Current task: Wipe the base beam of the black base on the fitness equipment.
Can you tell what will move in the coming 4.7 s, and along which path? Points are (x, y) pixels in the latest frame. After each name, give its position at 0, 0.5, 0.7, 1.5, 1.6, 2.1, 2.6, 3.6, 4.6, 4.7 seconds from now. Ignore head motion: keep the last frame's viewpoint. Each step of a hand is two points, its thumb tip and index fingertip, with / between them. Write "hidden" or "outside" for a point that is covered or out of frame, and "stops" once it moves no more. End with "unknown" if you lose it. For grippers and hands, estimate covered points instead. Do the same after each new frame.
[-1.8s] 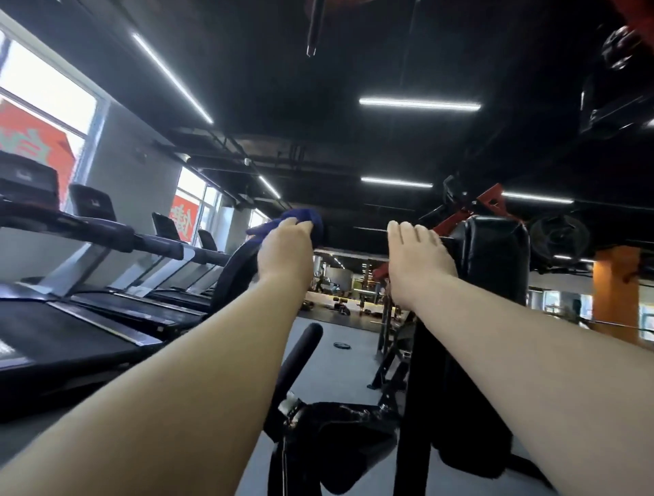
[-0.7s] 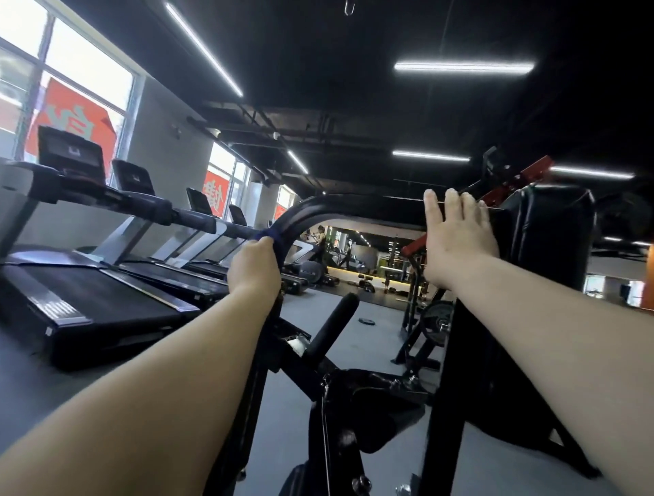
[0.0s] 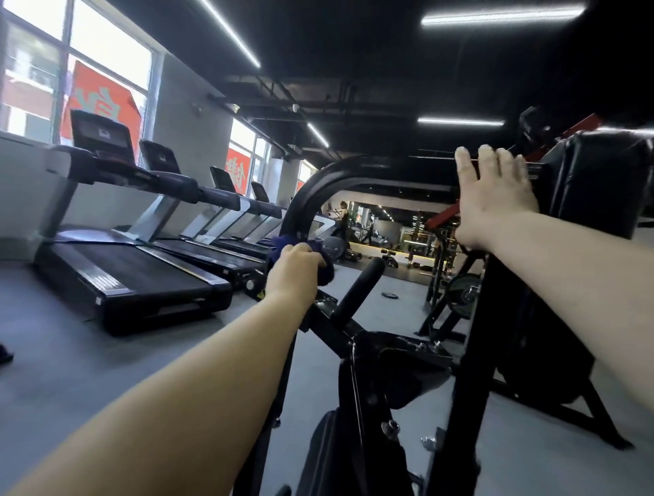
blue cleaning cloth: (301, 252) (325, 289) (353, 327) (396, 490) (385, 467) (364, 374) (279, 309) (267, 319) (248, 415) (251, 413)
left hand: (305, 273)/(326, 253) (318, 311)/(344, 299) (346, 322)/(364, 317) (375, 481)/(417, 469) (377, 464)/(409, 441) (350, 377)/(373, 354) (262, 318)/(279, 302) (259, 341)/(270, 325) (248, 433)/(253, 421) (247, 429)/(252, 414)
right hand: (465, 231)/(468, 144) (469, 236)/(469, 153) (424, 350)/(401, 312) outside/(380, 441) outside/(386, 443) (401, 419)/(388, 418) (344, 337)/(338, 303) (293, 343)/(312, 291) (288, 340)/(267, 294) (290, 341)/(270, 293)

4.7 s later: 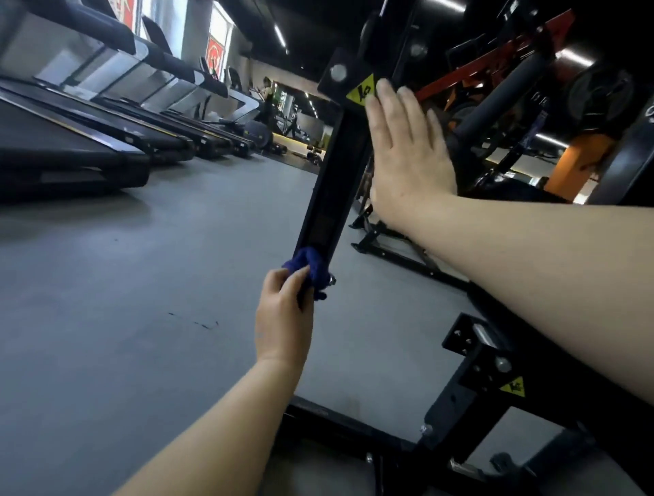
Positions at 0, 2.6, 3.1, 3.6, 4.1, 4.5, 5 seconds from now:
blue cleaning cloth: (310, 269) hidden (241, 469) (230, 473) (233, 465) outside outside

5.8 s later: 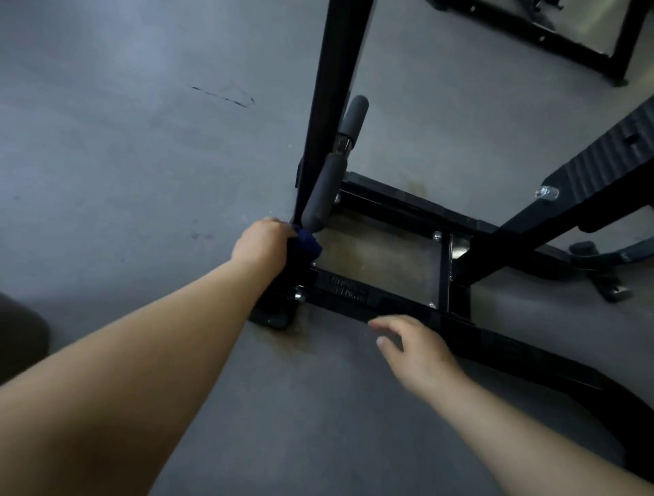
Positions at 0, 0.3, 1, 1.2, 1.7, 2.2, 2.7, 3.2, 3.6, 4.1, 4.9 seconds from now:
blue cleaning cloth: (301, 243) (307, 239) (299, 255) (379, 278) (526, 421) outside outside outside hidden hidden hidden
left hand: (278, 242)/(289, 223) (285, 244)/(295, 224) (279, 275)/(293, 252) (370, 300)/(389, 282) (501, 400)/(545, 393) outside outside outside unknown
right hand: (378, 336)/(366, 318) (363, 342)/(364, 294) (382, 383)/(379, 351) (439, 415)/(435, 388) (511, 448)/(541, 372) outside outside outside unknown

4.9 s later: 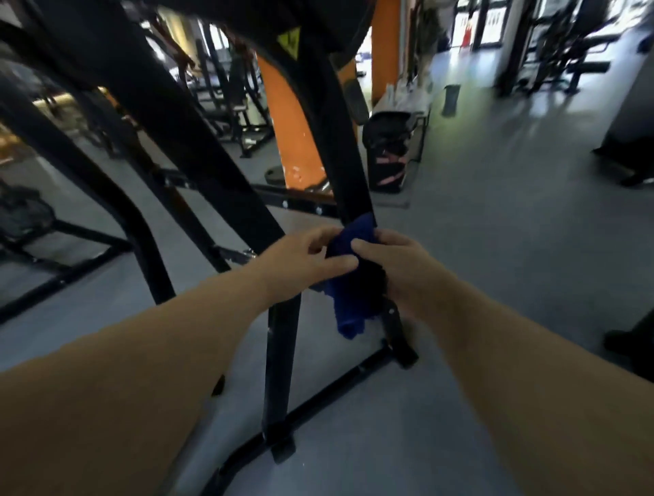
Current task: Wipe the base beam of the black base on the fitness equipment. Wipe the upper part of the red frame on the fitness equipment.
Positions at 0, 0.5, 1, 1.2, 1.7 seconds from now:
blue cleaning cloth: (355, 278) (398, 80) outside outside outside
left hand: (356, 262)/(350, 234) (436, 4)/(406, 36) outside outside outside
right hand: (354, 245)/(346, 239) outside outside outside outside

